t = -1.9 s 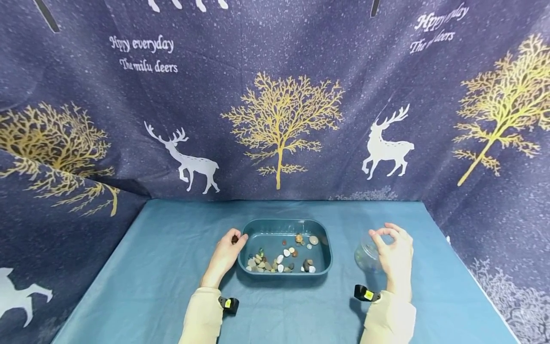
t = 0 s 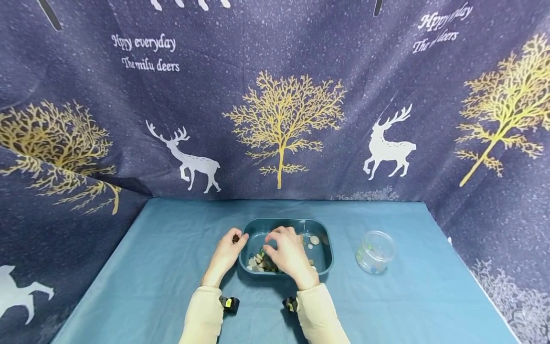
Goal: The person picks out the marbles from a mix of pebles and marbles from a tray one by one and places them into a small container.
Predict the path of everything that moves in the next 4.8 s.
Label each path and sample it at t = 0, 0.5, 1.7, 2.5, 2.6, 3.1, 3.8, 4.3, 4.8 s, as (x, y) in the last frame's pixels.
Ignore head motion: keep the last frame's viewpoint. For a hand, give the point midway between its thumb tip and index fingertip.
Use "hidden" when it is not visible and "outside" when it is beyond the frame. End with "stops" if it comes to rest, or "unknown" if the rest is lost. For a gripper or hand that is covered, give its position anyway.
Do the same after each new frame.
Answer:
dark glass marble: hidden hidden hidden (284, 239) (287, 238) (302, 232) (321, 227) (343, 226) (361, 230)
right hand: (263, 245) (263, 256) (262, 259) (283, 244) (285, 243) (302, 236) (321, 232) (343, 230) (361, 233)

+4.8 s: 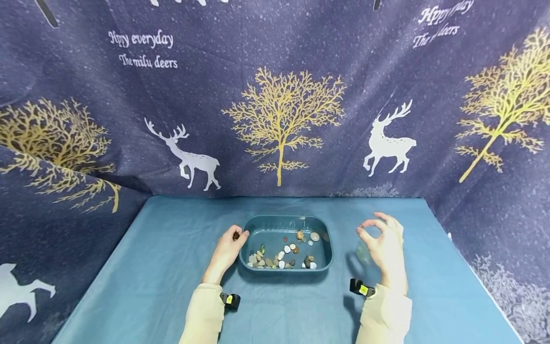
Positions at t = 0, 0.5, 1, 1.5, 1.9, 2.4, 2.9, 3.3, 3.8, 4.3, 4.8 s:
dark glass marble: (361, 226) (375, 233) (377, 239) hidden hidden hidden hidden hidden hidden hidden hidden
right hand: (361, 230) (377, 238) (378, 241) (380, 237) (379, 226) (330, 215) (283, 225) (270, 233) (263, 244) (261, 248) (263, 249)

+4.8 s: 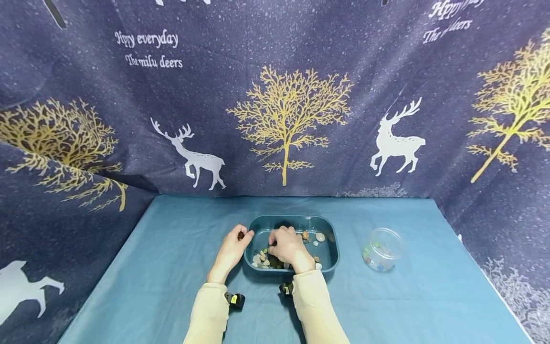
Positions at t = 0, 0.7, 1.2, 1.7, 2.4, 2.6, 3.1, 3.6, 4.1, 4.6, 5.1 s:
green glass marble: (269, 247) (290, 232) (318, 225) (348, 222) (385, 232) (384, 237) (383, 241) hidden hidden hidden hidden
right hand: (268, 249) (288, 234) (319, 227) (348, 223) (386, 236) (385, 240) (384, 244) (386, 239) (382, 220) (313, 213) (272, 237)

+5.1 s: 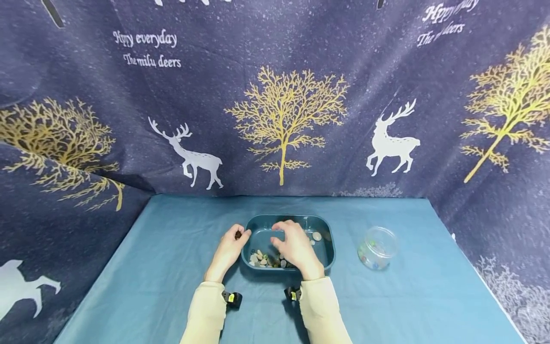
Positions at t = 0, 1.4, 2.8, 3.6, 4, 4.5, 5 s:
pale green glass marble: hidden hidden (289, 229) (325, 221) (357, 221) (380, 231) (378, 237)
right hand: (270, 236) (263, 257) (287, 233) (326, 224) (358, 226) (381, 236) (379, 241)

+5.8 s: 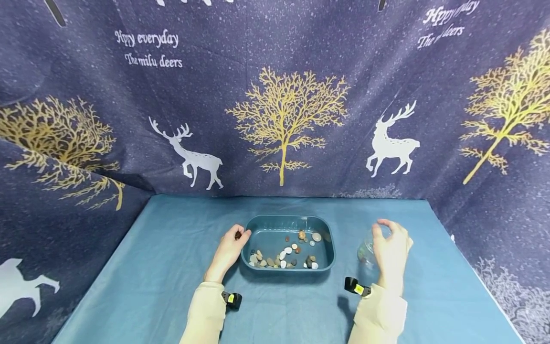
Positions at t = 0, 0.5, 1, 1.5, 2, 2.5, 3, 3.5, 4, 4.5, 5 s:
clear bluish glass marble: hidden hidden hidden hidden hidden (256, 245) (267, 230) (300, 222) (335, 221) (363, 227) (382, 232)
right hand: (378, 224) (330, 211) (266, 229) (250, 247) (249, 252) (252, 249) (265, 234) (298, 224) (335, 225) (364, 231) (383, 237)

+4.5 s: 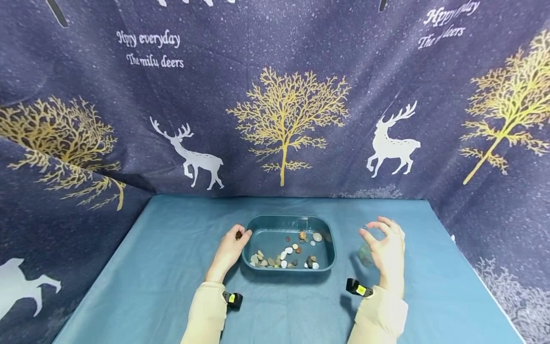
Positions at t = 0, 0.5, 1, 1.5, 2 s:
clear bluish glass marble: (363, 227) (382, 232) (382, 237) (379, 241) hidden
right hand: (364, 231) (383, 237) (383, 240) (383, 243) (386, 238)

